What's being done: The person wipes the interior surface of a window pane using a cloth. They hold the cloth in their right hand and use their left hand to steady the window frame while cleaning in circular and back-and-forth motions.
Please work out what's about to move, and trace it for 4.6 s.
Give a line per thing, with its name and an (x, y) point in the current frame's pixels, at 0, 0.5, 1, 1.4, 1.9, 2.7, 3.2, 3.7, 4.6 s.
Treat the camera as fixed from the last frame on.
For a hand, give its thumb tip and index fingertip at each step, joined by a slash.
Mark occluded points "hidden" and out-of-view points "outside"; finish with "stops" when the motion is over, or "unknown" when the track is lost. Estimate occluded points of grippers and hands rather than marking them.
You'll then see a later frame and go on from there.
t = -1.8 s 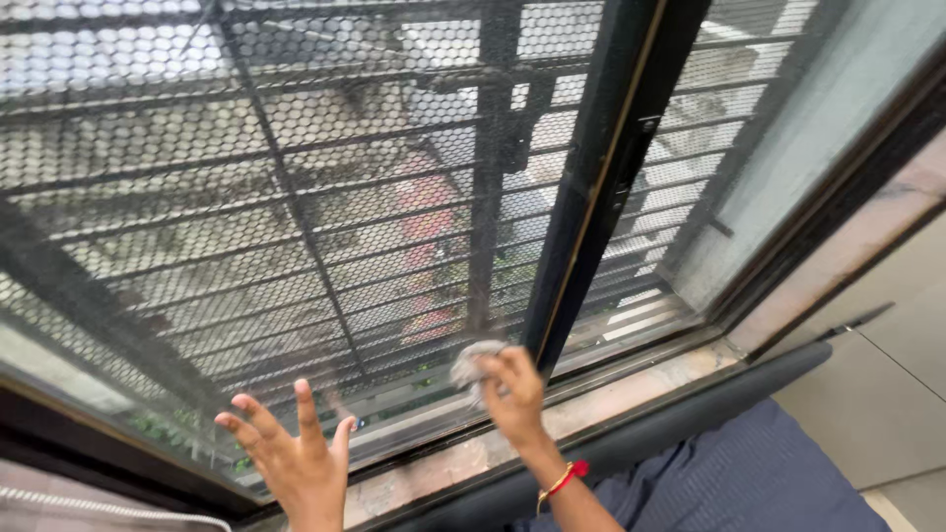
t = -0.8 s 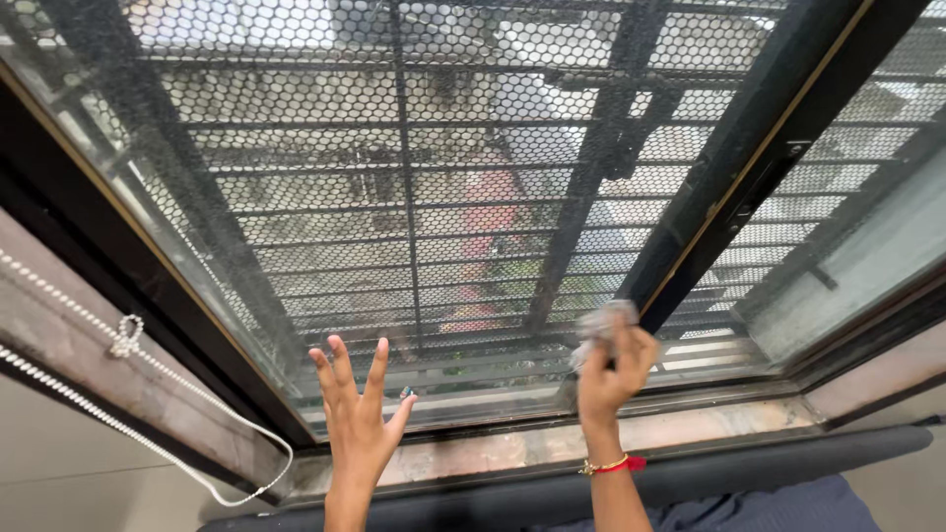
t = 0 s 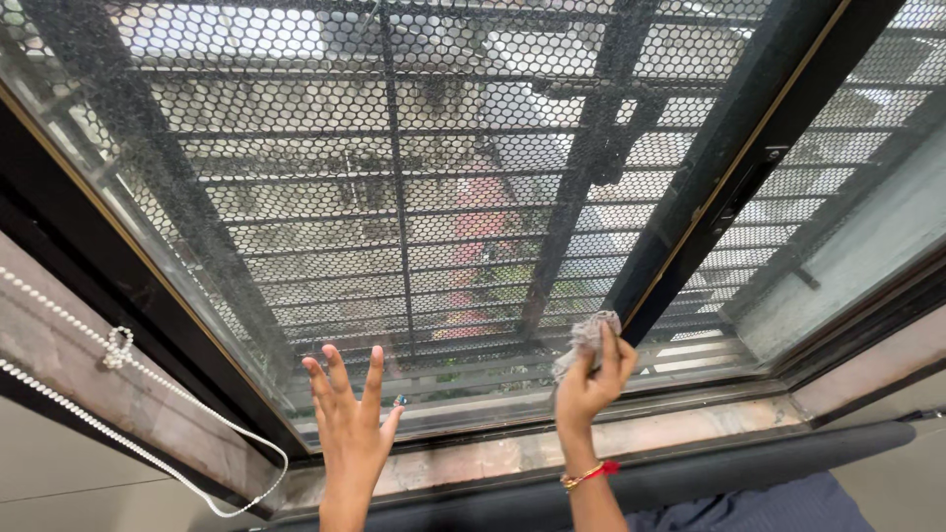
grey cleaning cloth: (588, 340) (500, 357) (505, 356) (485, 357) (493, 348) (594, 343) (579, 341) (582, 337) (436, 351)
left hand: (402, 406)/(378, 349) (405, 402)/(376, 351) (403, 402)/(380, 351) (405, 408)/(379, 350) (410, 413)/(378, 353) (406, 409)/(376, 353) (388, 430)/(355, 391) (376, 441)/(349, 416) (433, 418)/(418, 387)
right hand: (574, 354)/(588, 326) (512, 379)/(499, 348) (516, 375)/(504, 351) (506, 378)/(498, 350) (497, 366)/(500, 339) (586, 343)/(607, 321) (571, 345)/(586, 323) (568, 342)/(590, 317) (438, 379)/(447, 338)

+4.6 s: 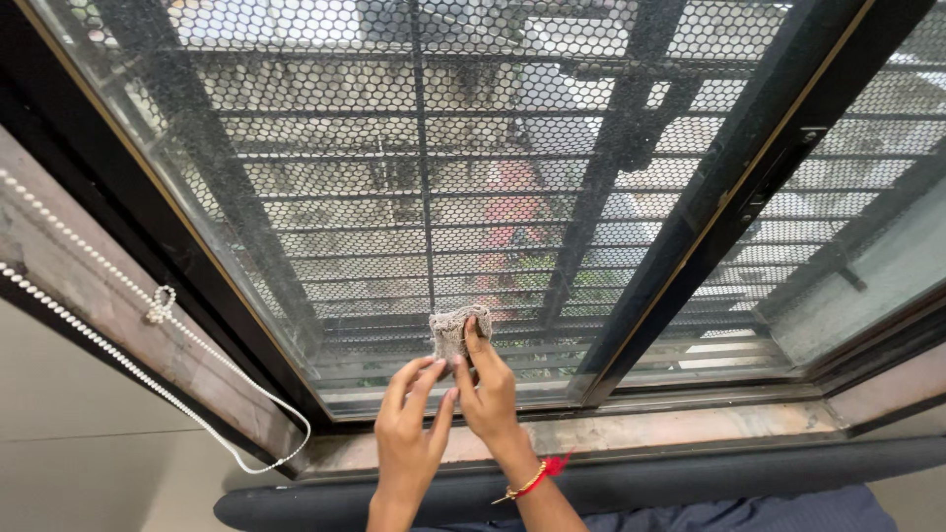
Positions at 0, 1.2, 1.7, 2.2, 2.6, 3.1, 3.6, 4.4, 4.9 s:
grey cleaning cloth: (458, 330) (297, 337) (327, 350) (324, 340) (366, 339) (303, 332) (314, 338) (344, 340) (396, 335)
left hand: (452, 392)/(439, 362) (356, 348)/(344, 329) (361, 359)/(353, 338) (346, 356)/(343, 334) (380, 356)/(382, 335) (337, 352)/(340, 330) (362, 351)/(347, 333) (416, 370)/(374, 342) (427, 356)/(404, 337)
right hand: (458, 357)/(470, 317) (488, 353)/(494, 317) (492, 354)/(496, 318) (493, 356)/(497, 317) (492, 356)/(496, 317) (494, 358)/(497, 318) (492, 357)/(496, 317) (476, 374)/(491, 313) (477, 370)/(492, 313)

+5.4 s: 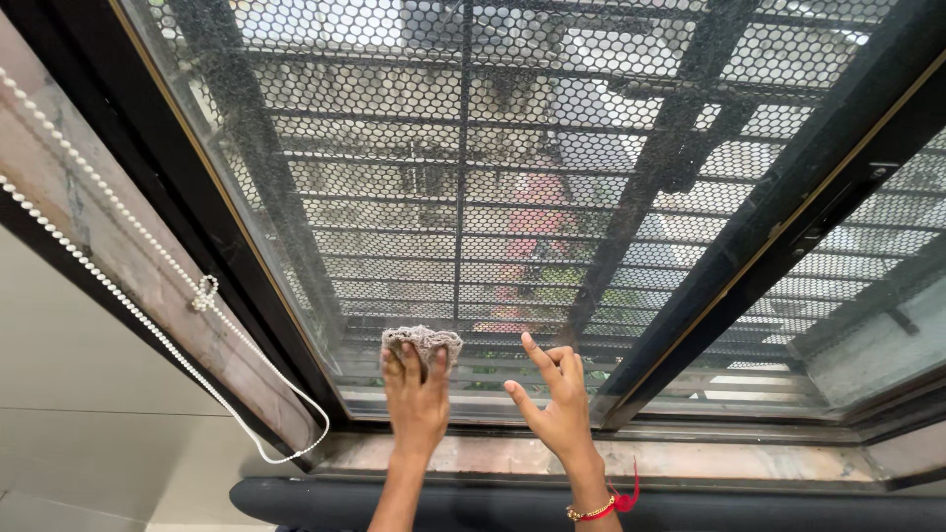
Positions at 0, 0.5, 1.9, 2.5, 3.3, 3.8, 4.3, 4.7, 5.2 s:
grey cleaning cloth: (421, 344) (428, 348) (585, 368) (651, 347) (644, 349) (582, 369) (590, 372) (598, 374) (639, 356)
left hand: (442, 366)/(437, 347) (443, 388)/(433, 355) (474, 384)/(495, 346) (478, 392)/(492, 351) (483, 402)/(493, 357) (439, 371)/(461, 333) (409, 365)/(462, 331) (455, 376)/(467, 334) (466, 387)/(469, 344)
right hand: (507, 386)/(526, 335) (513, 383)/(532, 335) (584, 389)/(585, 361) (654, 372)/(666, 343) (645, 368)/(643, 342) (588, 385)/(581, 364) (598, 396)/(599, 363) (617, 391)/(613, 361) (645, 378)/(649, 350)

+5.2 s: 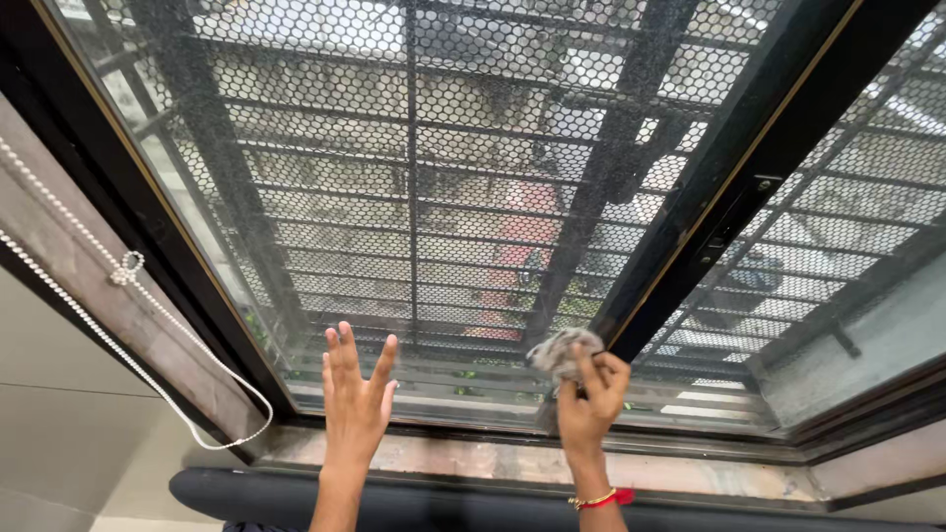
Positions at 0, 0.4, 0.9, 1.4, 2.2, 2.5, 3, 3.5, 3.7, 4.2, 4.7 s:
grey cleaning cloth: (563, 353) (562, 352) (541, 352) (468, 369) (540, 352) (579, 349) (576, 347) (550, 364) (582, 350) (578, 347) (525, 346)
right hand: (570, 375)/(571, 347) (562, 375)/(566, 346) (537, 376)/(541, 343) (487, 393)/(466, 365) (524, 362)/(529, 350) (569, 358)/(583, 339) (573, 356)/(579, 339) (552, 371)/(555, 355) (576, 363)/(584, 344) (563, 364)/(576, 338) (523, 377)/(525, 350)

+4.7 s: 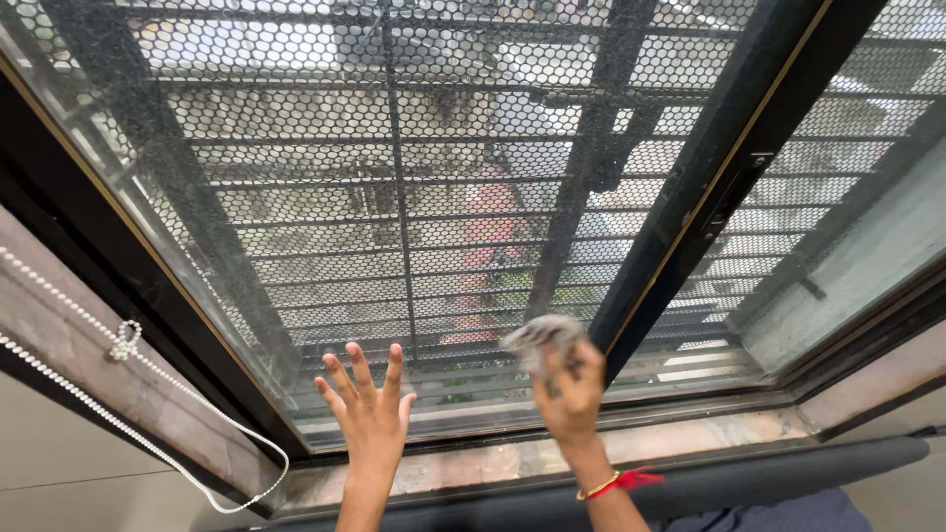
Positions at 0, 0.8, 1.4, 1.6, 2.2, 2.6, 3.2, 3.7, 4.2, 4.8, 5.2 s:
grey cleaning cloth: (541, 340) (555, 346) (588, 339) (580, 333) (554, 366) (571, 358) (598, 329) (583, 344) (521, 370) (572, 354) (441, 400)
left hand: (413, 393)/(397, 347) (419, 395)/(400, 346) (419, 398)/(406, 349) (426, 401)/(421, 357) (420, 406)/(424, 361) (426, 408)/(426, 362) (433, 409)/(429, 362) (432, 411)/(432, 364) (421, 400)/(431, 365) (434, 419)/(424, 369) (445, 415)/(419, 383)
right hand: (544, 370)/(543, 344) (559, 364)/(573, 343) (594, 351)/(605, 330) (581, 350)/(595, 328) (573, 370)/(565, 349) (550, 366)/(569, 354) (593, 346)/(597, 330) (575, 355)/(582, 340) (538, 385)/(523, 368) (552, 367)/(579, 345) (437, 433)/(462, 382)

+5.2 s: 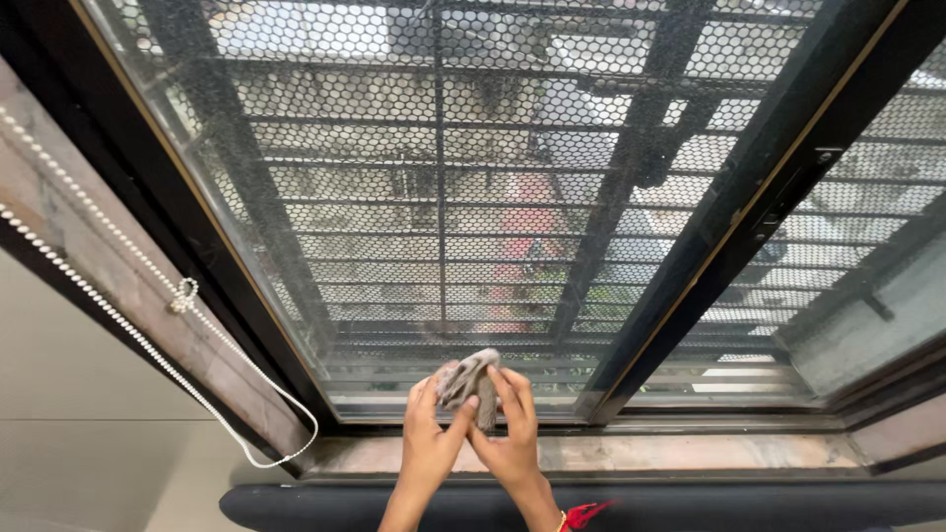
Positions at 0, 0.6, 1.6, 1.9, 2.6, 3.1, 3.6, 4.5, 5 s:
grey cleaning cloth: (470, 384) (450, 405) (381, 339) (355, 352) (331, 357) (351, 366) (367, 360) (353, 358) (334, 360)
left hand: (473, 400)/(450, 366) (418, 402)/(405, 383) (400, 360)/(387, 334) (359, 368)/(361, 340) (337, 374)/(331, 349) (367, 373)/(342, 359) (368, 367)/(349, 361) (355, 363)/(339, 369) (343, 363)/(317, 358)
right hand: (463, 416)/(492, 369) (474, 405)/(471, 392) (462, 379)/(462, 363) (459, 384)/(460, 364) (463, 380)/(472, 358) (465, 384)/(473, 358) (464, 393)/(470, 363) (480, 386)/(487, 360) (491, 383)/(500, 356)

